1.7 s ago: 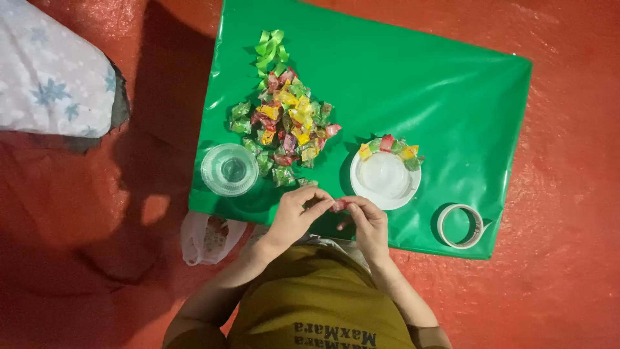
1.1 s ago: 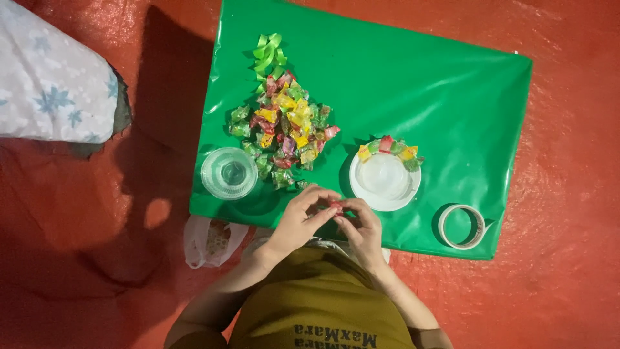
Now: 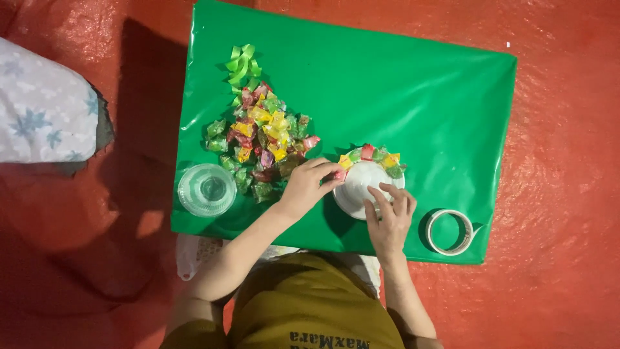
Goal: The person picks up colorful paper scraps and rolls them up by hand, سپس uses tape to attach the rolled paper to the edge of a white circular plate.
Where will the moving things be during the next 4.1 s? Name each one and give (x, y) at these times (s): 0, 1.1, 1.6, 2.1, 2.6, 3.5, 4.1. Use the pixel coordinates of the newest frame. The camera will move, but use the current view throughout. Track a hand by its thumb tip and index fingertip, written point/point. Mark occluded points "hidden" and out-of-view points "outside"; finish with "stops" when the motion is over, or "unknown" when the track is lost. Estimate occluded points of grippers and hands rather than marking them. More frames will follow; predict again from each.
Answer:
green wrapper piece: (263, 192) (263, 192) (263, 192) (263, 192) (263, 192) (284, 194) (305, 199)
left hand: (342, 182)/(342, 173) (343, 181)/(337, 172) (341, 188)/(335, 159) (335, 197)/(331, 160) (248, 171)/(242, 161) (278, 204)/(274, 190) (300, 194)/(299, 183)
right hand: (367, 196)/(370, 187) (367, 197)/(369, 189) (393, 199)/(395, 190) (405, 192)/(420, 175) (389, 201)/(391, 195) (294, 197)/(291, 188) (305, 209)/(301, 213)

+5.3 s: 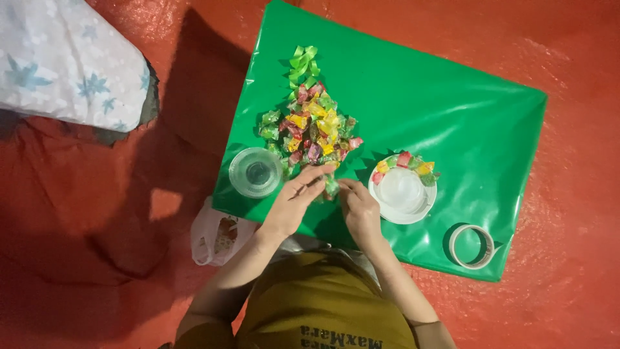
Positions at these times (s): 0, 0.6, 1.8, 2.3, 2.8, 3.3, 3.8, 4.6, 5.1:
green wrapper piece: (331, 186) (333, 194) (367, 217) (366, 199) (374, 187) stops
left hand: (328, 185)/(336, 170) (334, 199)/(338, 177) (369, 226)/(375, 209) (367, 204)/(369, 195) (373, 194)/(377, 185) (370, 192)/(373, 183) (366, 194)/(370, 183) (366, 188)/(367, 185) (371, 180)/(369, 176)
right hand: (341, 188)/(339, 188) (344, 202)/(338, 193) (366, 232)/(376, 218) (403, 217)/(407, 205) (402, 205)/(403, 198) (398, 205)/(399, 199) (398, 206)/(398, 199) (397, 207)/(397, 200) (388, 216)/(386, 213)

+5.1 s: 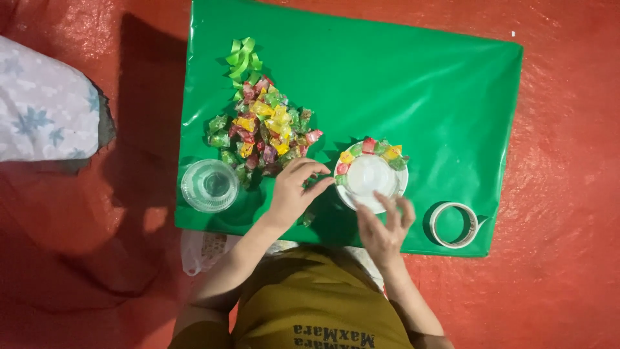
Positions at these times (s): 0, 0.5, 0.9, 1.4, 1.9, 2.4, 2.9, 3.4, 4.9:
green wrapper piece: (308, 219) (316, 214) (328, 214) (332, 224) (330, 228) (323, 228) (322, 229) (297, 216) (275, 197)
left hand: (333, 178)/(329, 173) (309, 195)/(311, 189) (321, 221)/(321, 207) (328, 229)/(328, 218) (326, 231)/(333, 220) (315, 228)/(317, 225) (317, 230)/(322, 226) (292, 220)/(293, 217) (263, 205)/(274, 203)
right hand: (361, 208)/(357, 206) (316, 219)/(315, 214) (340, 216)/(332, 205) (332, 229)/(334, 220) (331, 234)/(336, 227) (327, 233)/(327, 224) (325, 230)/(326, 225) (323, 227)/(321, 216) (283, 152)/(284, 145)

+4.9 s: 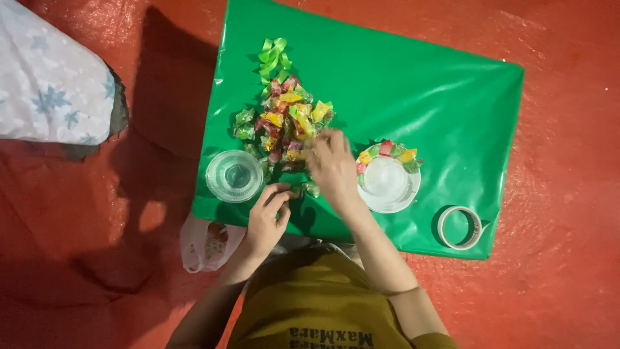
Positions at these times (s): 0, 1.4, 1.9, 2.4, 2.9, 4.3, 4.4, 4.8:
yellow wrapper piece: hidden (339, 196) (339, 207) (335, 212) (336, 218) (354, 216) stops
left hand: (282, 199)/(294, 198) (334, 206)/(337, 201) (329, 211)/(331, 216) (335, 218)/(337, 208) (337, 226)/(337, 219) (356, 223)/(356, 215) stops
right hand: (306, 149)/(308, 142) (347, 196)/(346, 189) (352, 204)/(347, 200) (344, 211)/(342, 209) (340, 221)/(341, 218) (368, 211)/(361, 213) (368, 210)/(362, 214) (352, 222)/(357, 213)

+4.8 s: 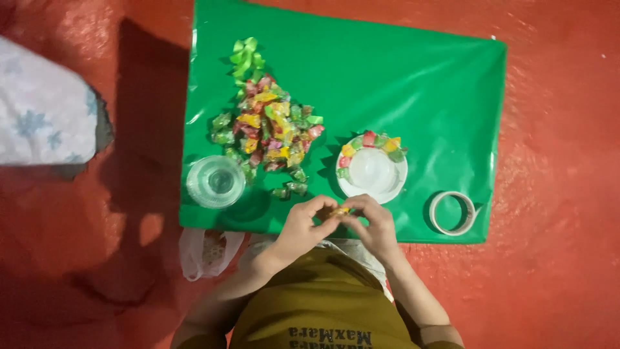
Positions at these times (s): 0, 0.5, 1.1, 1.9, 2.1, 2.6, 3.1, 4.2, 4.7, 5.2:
yellow wrapper piece: (340, 210) (356, 232) (424, 232) hidden hidden hidden (462, 234) (446, 229) (449, 268) (438, 203)
roll of tape: (452, 213) (452, 213) (450, 212) (447, 215) (448, 214) (452, 206) (461, 213) (452, 197) (468, 235) (447, 192)
left hand: (342, 222)/(340, 211) (355, 237)/(357, 229) (422, 242)/(438, 234) (458, 239)/(460, 239) (459, 237)/(462, 237) (475, 234)/(473, 222) (470, 237)/(464, 235) (451, 229)/(445, 231) (455, 245)/(457, 243) (436, 220)/(449, 199)
right hand: (338, 217)/(343, 208) (479, 218)/(468, 215) (491, 213)/(489, 212) (480, 216)/(482, 218) (481, 215)/(485, 216) (490, 226)/(489, 223) (493, 222)/(493, 223) (465, 225)/(464, 226) (496, 236)/(496, 232) (469, 220)/(480, 213)

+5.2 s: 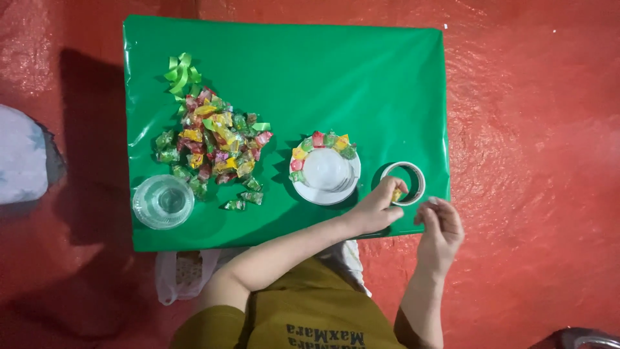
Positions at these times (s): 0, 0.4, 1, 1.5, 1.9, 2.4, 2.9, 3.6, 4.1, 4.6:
yellow wrapper piece: (396, 195) (370, 198) (350, 204) (331, 203) (333, 198) (333, 197) (335, 201) (331, 207) (339, 202) (328, 193)
small strip of tape: (429, 204) (397, 178) (384, 180) (362, 199) (335, 194) (334, 194) (334, 197) (334, 200) (340, 198) hidden
left hand: (397, 212)/(406, 190) (365, 208)/(378, 186) (348, 200)/(348, 202) (329, 195)/(330, 197) (329, 196)/(330, 197) (328, 196)/(330, 198) (328, 201)/(329, 201) (323, 196)/(328, 200) (336, 214)/(335, 198) (323, 205)/(324, 194)
right hand: (426, 208)/(435, 200) (380, 201)/(403, 177) (359, 203)/(388, 177) (367, 199)/(366, 197) (340, 200)/(339, 197) (338, 196)/(340, 196) (337, 201)/(342, 199) (343, 196)/(342, 201) (348, 192)/(347, 198) (329, 196)/(329, 196)

